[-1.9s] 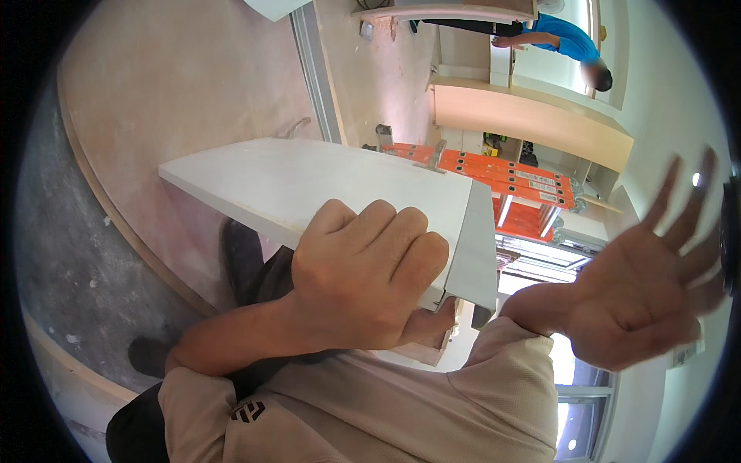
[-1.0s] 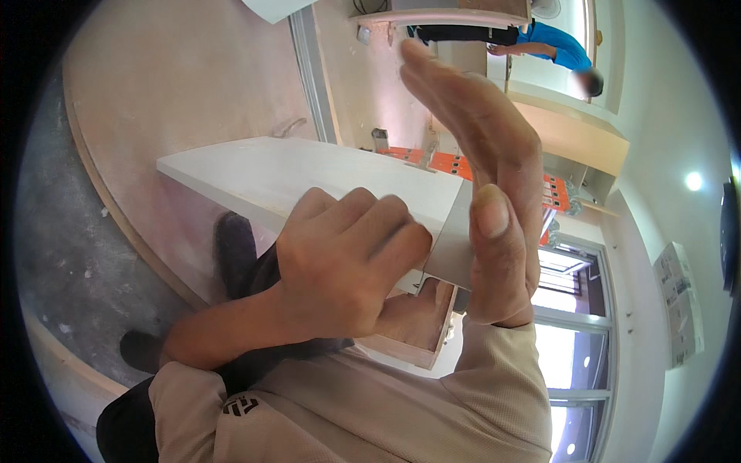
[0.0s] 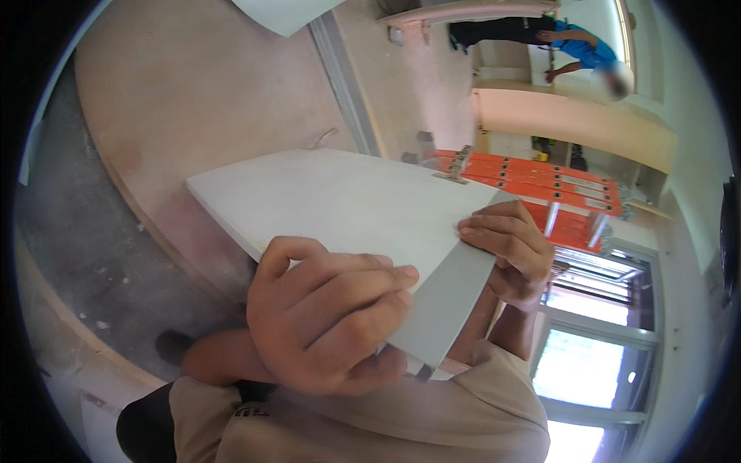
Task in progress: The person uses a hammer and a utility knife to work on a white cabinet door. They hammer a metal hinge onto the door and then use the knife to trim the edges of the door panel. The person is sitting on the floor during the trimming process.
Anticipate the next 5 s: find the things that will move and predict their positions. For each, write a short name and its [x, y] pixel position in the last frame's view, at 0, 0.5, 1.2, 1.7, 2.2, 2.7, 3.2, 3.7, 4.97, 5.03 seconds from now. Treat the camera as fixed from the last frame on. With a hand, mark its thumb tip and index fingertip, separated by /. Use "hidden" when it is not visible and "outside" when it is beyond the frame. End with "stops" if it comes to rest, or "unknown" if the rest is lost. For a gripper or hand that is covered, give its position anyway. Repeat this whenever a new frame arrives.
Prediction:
white cabinet door with aluminium edge profile: [342, 214] [388, 215] [415, 130] [396, 115] [344, 112] [454, 133] [401, 134] [414, 145] [384, 28] [388, 10]
left hand: [411, 335]/[396, 303] [427, 344]/[403, 300] [302, 66]/[264, 9] unknown
right hand: [468, 260]/[468, 231] [460, 257]/[463, 224] [486, 117]/[495, 84] [484, 123]/[482, 102] [442, 162]/[466, 142] [430, 206]/[463, 175] [427, 243]/[441, 218] [410, 237]/[443, 201] [509, 162]/[549, 45] [520, 169]/[553, 42]

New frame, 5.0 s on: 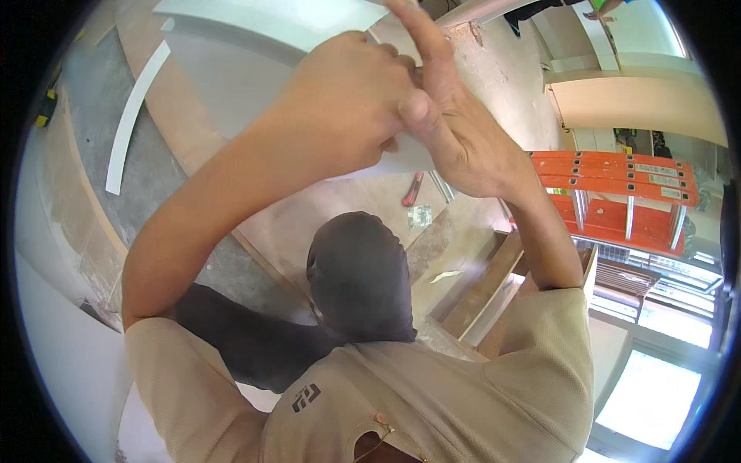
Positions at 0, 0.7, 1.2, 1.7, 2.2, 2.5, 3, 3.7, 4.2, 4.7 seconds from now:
white cabinet door with aluminium edge profile: [261, 69] [333, 145] [321, 141] [281, 173] [154, 184] [124, 198] [186, 109] [402, 88] [424, 109] [376, 131]
left hand: [381, 129]/[391, 109] [305, 136]/[301, 60] [304, 74]/[240, 37] [270, 245]/[251, 144] [55, 296]/[67, 208] [92, 344]/[66, 306] unknown
right hand: [404, 129]/outside [408, 196]/[416, 149] [377, 224]/[380, 193] [285, 241]/[273, 226] [134, 61]/[147, 19] [107, 57]/[133, 20] outside [553, 92]/[543, 77] [540, 118]/[534, 99] [449, 125]/[460, 65]

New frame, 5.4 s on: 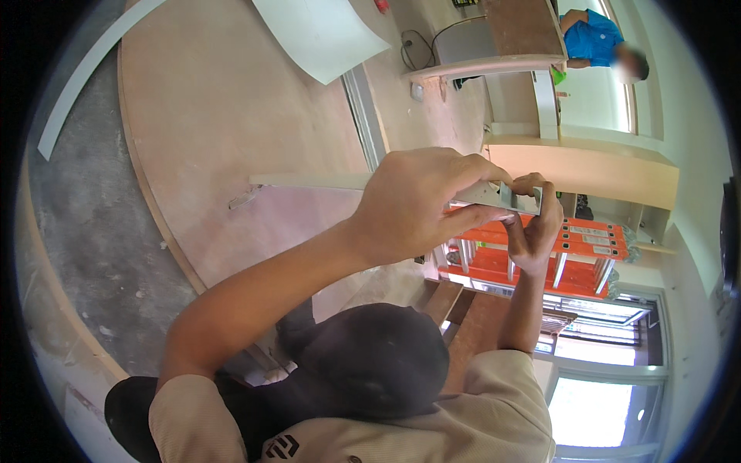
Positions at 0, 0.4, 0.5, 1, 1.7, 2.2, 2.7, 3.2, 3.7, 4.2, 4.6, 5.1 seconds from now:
white cabinet door with aluminium edge profile: [446, 193] [453, 193] [451, 190] [371, 179] [386, 177] [387, 157] [396, 160] [455, 189] [463, 193] [426, 167] [361, 73] [364, 76]
left hand: [487, 213]/[496, 180] [493, 214]/[503, 178] [495, 208]/[504, 173] [499, 198]/[497, 166] [508, 182]/[487, 152] unknown
right hand: [492, 204]/[514, 187] [493, 202]/[513, 183] [493, 201]/[514, 183] [498, 190]/[522, 161] [540, 165]/[549, 145] [518, 137]/[528, 121] [514, 157]/[528, 140] [498, 181]/[510, 156] [555, 199]/[560, 182] [533, 172]/[522, 149] [527, 87]/[516, 64] [501, 98]/[499, 84]

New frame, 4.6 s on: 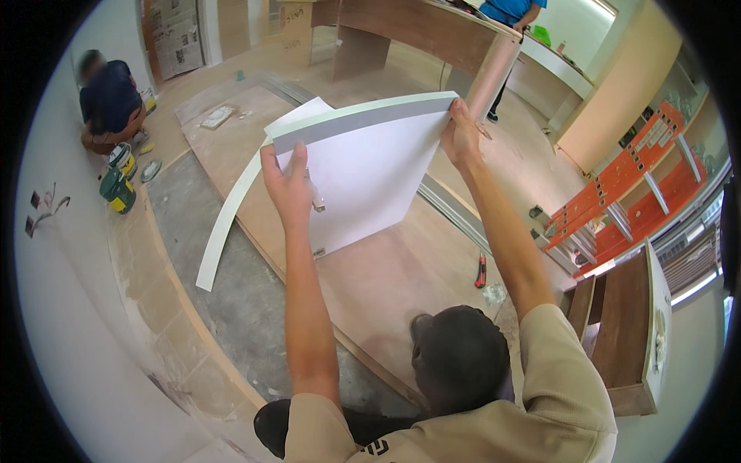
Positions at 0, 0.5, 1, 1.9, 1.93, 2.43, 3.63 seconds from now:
white cabinet door with aluminium edge profile: [361, 176] [374, 174] [374, 177] [414, 139] [414, 140] [407, 130] [398, 129]
left hand: [301, 143]/[290, 145] [329, 141]/[312, 127] [383, 123]/[372, 79] [391, 144]/[383, 130] [389, 144]/[381, 130] [379, 135]/[372, 123] [375, 117]/[358, 105]
right hand: [458, 100]/[441, 94] [463, 117]/[455, 111] [450, 129]/[444, 116] [436, 145]/[428, 128] [436, 144]/[428, 127] [432, 134]/[427, 117] [414, 118]/[406, 108]

